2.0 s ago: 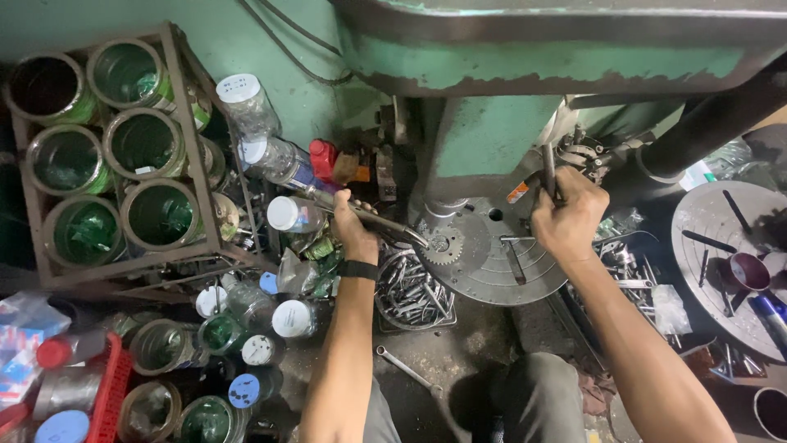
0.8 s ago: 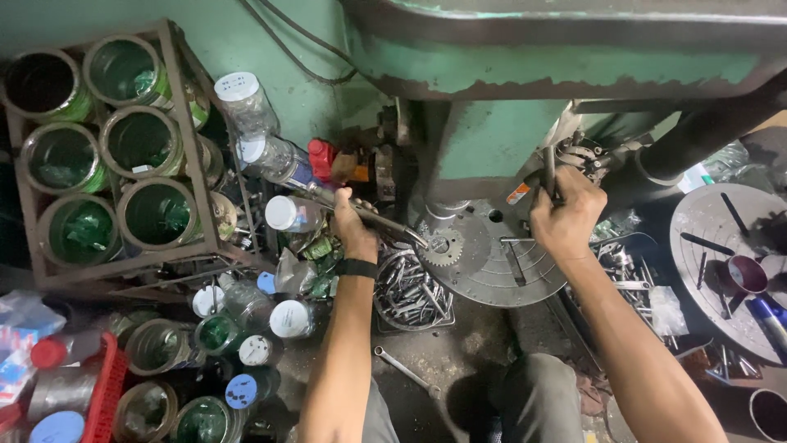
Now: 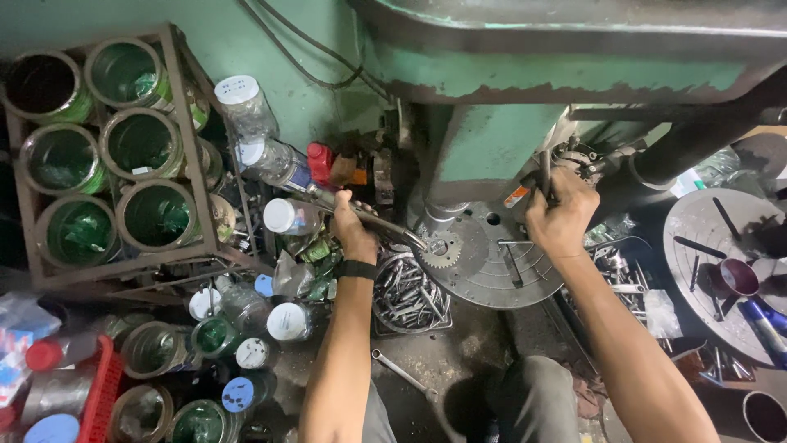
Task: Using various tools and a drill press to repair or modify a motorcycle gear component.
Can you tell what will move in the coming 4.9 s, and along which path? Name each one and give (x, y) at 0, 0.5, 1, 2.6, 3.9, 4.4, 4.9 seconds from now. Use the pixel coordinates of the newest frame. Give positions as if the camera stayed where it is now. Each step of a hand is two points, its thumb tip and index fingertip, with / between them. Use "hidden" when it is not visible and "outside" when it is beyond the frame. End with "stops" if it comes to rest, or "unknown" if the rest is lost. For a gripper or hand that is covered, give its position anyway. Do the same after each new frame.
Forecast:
steel locking pliers: (365, 217) (365, 217) (364, 218) (338, 342) hidden hidden outside
round metal plate with toothed gear: (453, 246) (453, 247) (451, 248) (457, 354) hidden hidden (440, 415)
left hand: (346, 189)/(350, 201) (346, 189)/(350, 199) (346, 189)/(350, 200) (315, 320)/(327, 303) unknown
right hand: (541, 190)/(546, 188) (541, 189)/(542, 186) (539, 188)/(544, 186) (360, 164)/(341, 140) unknown

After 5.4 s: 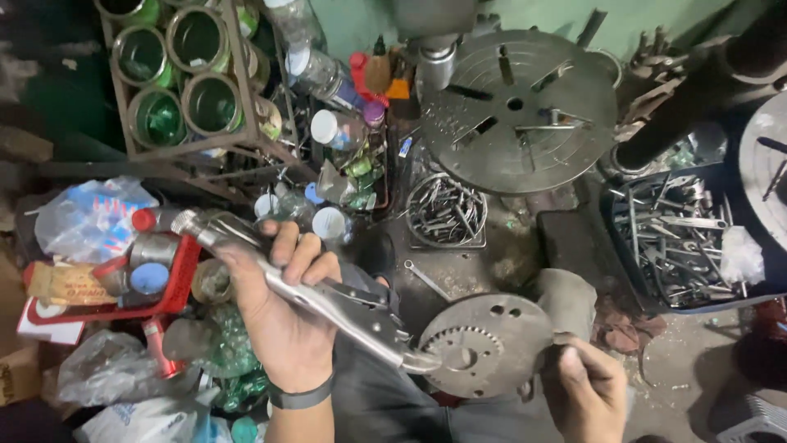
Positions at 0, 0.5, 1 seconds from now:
left hand: (219, 257)/(266, 233) (216, 252)/(263, 228) (201, 268)/(256, 239)
right hand: (569, 355)/(555, 342) (549, 343)/(529, 347) (551, 349)/(532, 359)

